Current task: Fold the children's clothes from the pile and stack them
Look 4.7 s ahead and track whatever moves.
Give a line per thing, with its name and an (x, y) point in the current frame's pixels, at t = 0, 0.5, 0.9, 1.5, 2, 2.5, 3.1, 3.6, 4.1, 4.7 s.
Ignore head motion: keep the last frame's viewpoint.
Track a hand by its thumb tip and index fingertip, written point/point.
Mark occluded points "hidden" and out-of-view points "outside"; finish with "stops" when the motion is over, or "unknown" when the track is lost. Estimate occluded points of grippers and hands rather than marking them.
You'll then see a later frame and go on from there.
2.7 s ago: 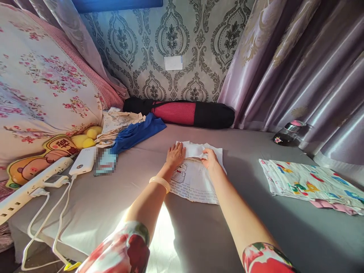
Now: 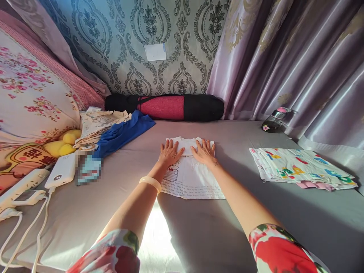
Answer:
white children's shirt with bear print: (190, 168) (190, 168) (190, 168) (190, 168) (190, 168) (190, 168) (190, 168) (190, 168) (190, 168) (189, 154)
left hand: (183, 149)/(178, 142) (183, 149)/(179, 142) (188, 153)/(188, 145) (187, 165)/(187, 155) (187, 175)/(187, 162) (185, 190)/(185, 173) (164, 174)/(162, 163) (161, 174)/(158, 166) (152, 187)/(163, 169) (159, 159)/(167, 153)
right hand: (192, 147)/(197, 141) (194, 146)/(197, 140) (192, 153)/(190, 145) (192, 166)/(189, 155) (192, 174)/(188, 162) (191, 192)/(188, 176) (215, 173)/(212, 161) (221, 174)/(218, 171) (228, 191)/(213, 176) (214, 155)/(212, 157)

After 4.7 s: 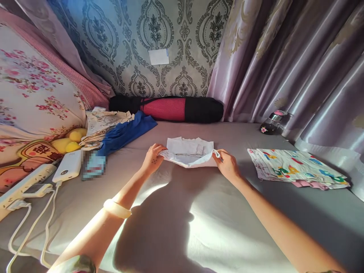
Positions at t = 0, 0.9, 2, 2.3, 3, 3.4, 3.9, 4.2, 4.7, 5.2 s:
left hand: (161, 157)/(169, 151) (168, 141)/(168, 142) (167, 155)/(164, 156) unknown
right hand: (213, 153)/(211, 156) (211, 143)/(212, 145) (212, 160)/(217, 163) (214, 159)/(218, 162) (195, 150)/(192, 149) (191, 148)/(190, 143) (192, 146)/(190, 141) (192, 146)/(191, 140) (191, 147)/(193, 141) (198, 147)/(198, 140)

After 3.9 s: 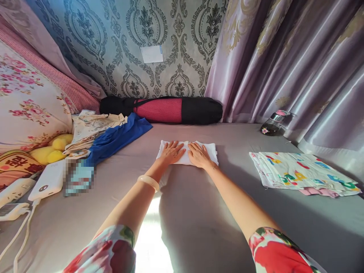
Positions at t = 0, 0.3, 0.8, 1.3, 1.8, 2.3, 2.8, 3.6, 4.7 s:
left hand: (184, 150)/(183, 144) (182, 150)/(182, 145) (178, 151)/(178, 145) (176, 152)/(174, 146) (175, 153)/(173, 146) (173, 152)/(167, 145) (176, 155)/(173, 147) (179, 158)/(179, 149) (175, 154)/(177, 148)
right hand: (190, 151)/(188, 145) (190, 151)/(189, 144) (189, 152)/(191, 145) (196, 152)/(196, 144) (197, 153)/(197, 145) (202, 150)/(208, 144) (199, 150)/(203, 145) (189, 152)/(191, 146) (181, 151)/(182, 146)

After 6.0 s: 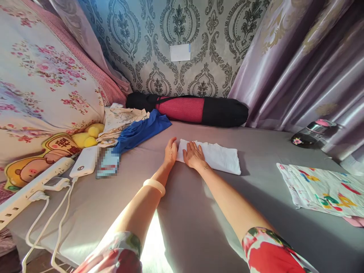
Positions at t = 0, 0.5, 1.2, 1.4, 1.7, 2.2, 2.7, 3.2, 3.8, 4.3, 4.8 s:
left hand: (174, 143)/(177, 138) (173, 141)/(177, 138) (182, 144)/(185, 139) (189, 150)/(192, 144) (191, 152)/(194, 146) (195, 155)/(195, 147) (197, 153)/(196, 148) (204, 155)/(203, 148) (205, 155)/(207, 148) (204, 152)/(203, 147) (203, 152)/(201, 146)
right hand: (185, 150)/(188, 144) (178, 148)/(180, 141) (190, 149)/(190, 142) (195, 151)/(195, 144) (195, 153)/(194, 146) (205, 151)/(205, 144) (206, 151)/(206, 146) (212, 155)/(211, 148) (209, 155)/(207, 147) (212, 153)/(209, 146) (213, 153)/(210, 147)

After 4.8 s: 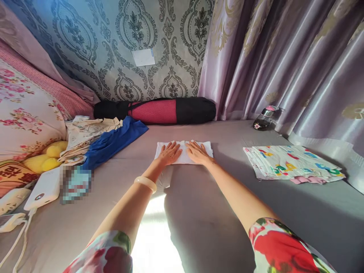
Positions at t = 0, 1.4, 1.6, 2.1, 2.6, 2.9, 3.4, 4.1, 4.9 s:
white children's shirt with bear print: (184, 152) (185, 152) (184, 152) (184, 151) (188, 147) (188, 158) (188, 181) stops
left hand: (180, 150)/(179, 145) (169, 145)/(168, 144) (166, 146)/(169, 144) (165, 143)/(167, 139) (162, 138)/(165, 135) (161, 150)/(165, 148) (157, 178)/(165, 180) (183, 173)/(185, 163) (185, 177)/(182, 163)
right hand: (189, 149)/(187, 144) (200, 143)/(199, 143) (199, 144)/(198, 143) (206, 146)/(205, 143) (213, 139)/(209, 138) (216, 150)/(208, 148) (222, 178)/(210, 177) (194, 173)/(189, 162) (191, 174)/(190, 162)

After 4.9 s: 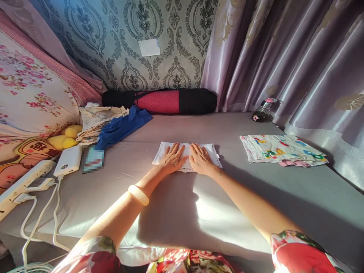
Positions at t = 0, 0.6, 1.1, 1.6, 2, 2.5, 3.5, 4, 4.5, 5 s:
left hand: (185, 157)/(183, 147) (173, 154)/(170, 145) (175, 151)/(174, 144) (178, 153)/(176, 145) (181, 152)/(181, 144) unknown
right hand: (191, 155)/(190, 146) (202, 155)/(205, 147) (198, 152)/(200, 144) (196, 153)/(197, 145) (193, 151)/(193, 145) (190, 154)/(190, 146) (180, 153)/(182, 144) (171, 153)/(174, 144) (165, 152)/(168, 144) (160, 154)/(163, 145)

